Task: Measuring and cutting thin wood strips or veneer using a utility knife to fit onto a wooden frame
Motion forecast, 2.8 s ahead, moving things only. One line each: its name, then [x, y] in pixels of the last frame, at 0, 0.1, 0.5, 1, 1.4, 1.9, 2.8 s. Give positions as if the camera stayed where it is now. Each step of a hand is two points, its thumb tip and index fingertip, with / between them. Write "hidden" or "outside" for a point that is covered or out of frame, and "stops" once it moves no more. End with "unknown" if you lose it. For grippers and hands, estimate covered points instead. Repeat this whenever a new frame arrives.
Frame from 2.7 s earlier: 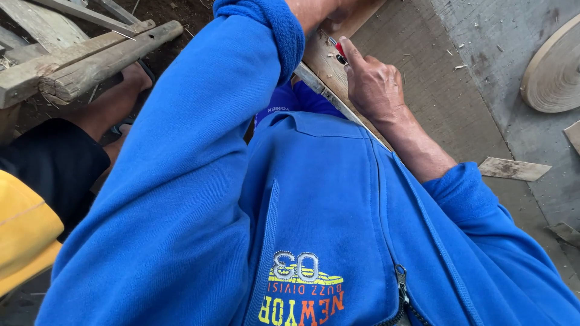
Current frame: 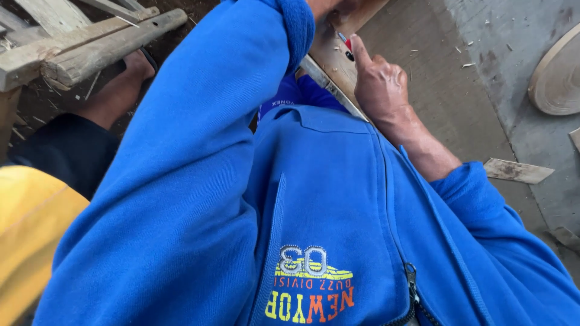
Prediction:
red utility knife: [348, 45] [348, 55] [384, 88] [362, 77] [359, 67] [385, 67] [417, 84]
right hand: [370, 77]/[354, 41] [373, 83]/[355, 48] [374, 97]/[378, 79] [361, 82]/[360, 76] [359, 81]/[365, 67] [387, 79]/[390, 77] [416, 89]/[424, 86]

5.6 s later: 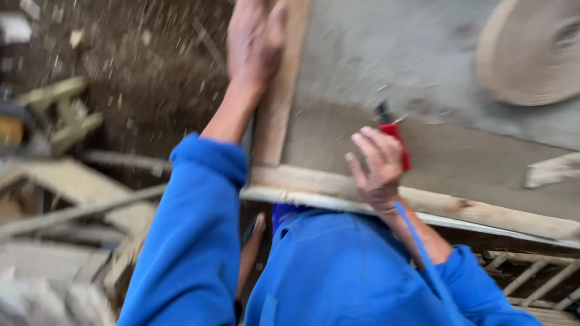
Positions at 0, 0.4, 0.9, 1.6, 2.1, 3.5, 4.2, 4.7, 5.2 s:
red utility knife: [392, 138] [399, 149] stops
roll of brown veneer tape: [542, 47] [542, 47] [513, 44] [557, 39] [578, 32] [578, 32] [533, 36] [549, 34] outside
left hand: [282, 12]/outside [284, 13]/outside [287, 20]/outside [290, 13]/outside [288, 15]/outside [293, 24]/outside [480, 143]/[527, 106] [505, 108]/[552, 78] [489, 159]/[466, 162]
right hand: [350, 154]/[355, 136] [552, 88]/outside [530, 88]/[562, 90] [577, 20]/outside outside outside outside outside [498, 188]/[508, 180]

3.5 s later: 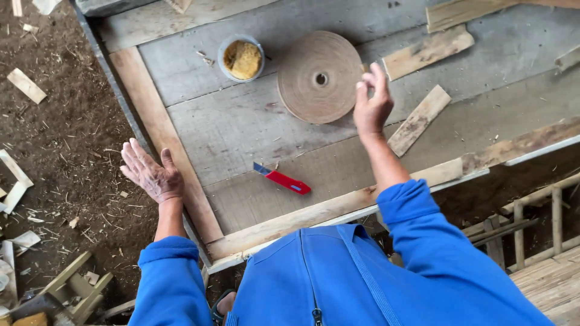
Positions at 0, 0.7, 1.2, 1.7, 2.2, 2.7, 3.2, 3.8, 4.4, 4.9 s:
red utility knife: [284, 180] [284, 180] [284, 180] [284, 180] [284, 180] [284, 180] [284, 180] [274, 180] [287, 170] [286, 168]
roll of brown veneer tape: [320, 78] [319, 77] [320, 75] [322, 76] [322, 100] [321, 93] [314, 84] [313, 99] [308, 104] [310, 103]
left hand: [169, 149]/[132, 141] [330, 150]/[325, 120] [331, 121]/[333, 96] [332, 158]/[332, 165] [312, 174]/[312, 175] [281, 185]/[288, 168] [265, 171]/[271, 165] [255, 166]/[249, 171] [249, 158]/[245, 162] [264, 157]/[252, 162]
right hand: [362, 83]/[374, 64] [363, 75]/[369, 57] [384, 98]/[385, 92] [346, 173]/[348, 165] [319, 187]/[317, 181] [287, 159]/[279, 159] [278, 162]/[278, 160] [288, 190]/[276, 174] [289, 181]/[282, 162] [292, 177]/[284, 160]

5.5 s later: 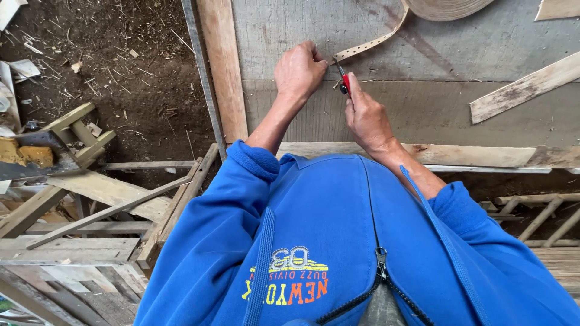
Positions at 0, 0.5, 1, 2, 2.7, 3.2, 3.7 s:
red utility knife: [346, 82] [346, 81] [351, 92] hidden [379, 94] stops
roll of brown veneer tape: [448, 7] [447, 9] outside stops
short piece of perforated tape: hidden hidden hidden [328, 57] outside outside outside
left hand: [320, 63]/[319, 64] [330, 57]/[320, 63] [331, 56]/[321, 65] [311, 68]/[310, 70] outside outside outside
right hand: [350, 101]/[351, 74] [352, 100]/[353, 73] [356, 110]/[357, 86] [343, 52]/[340, 44] outside outside outside

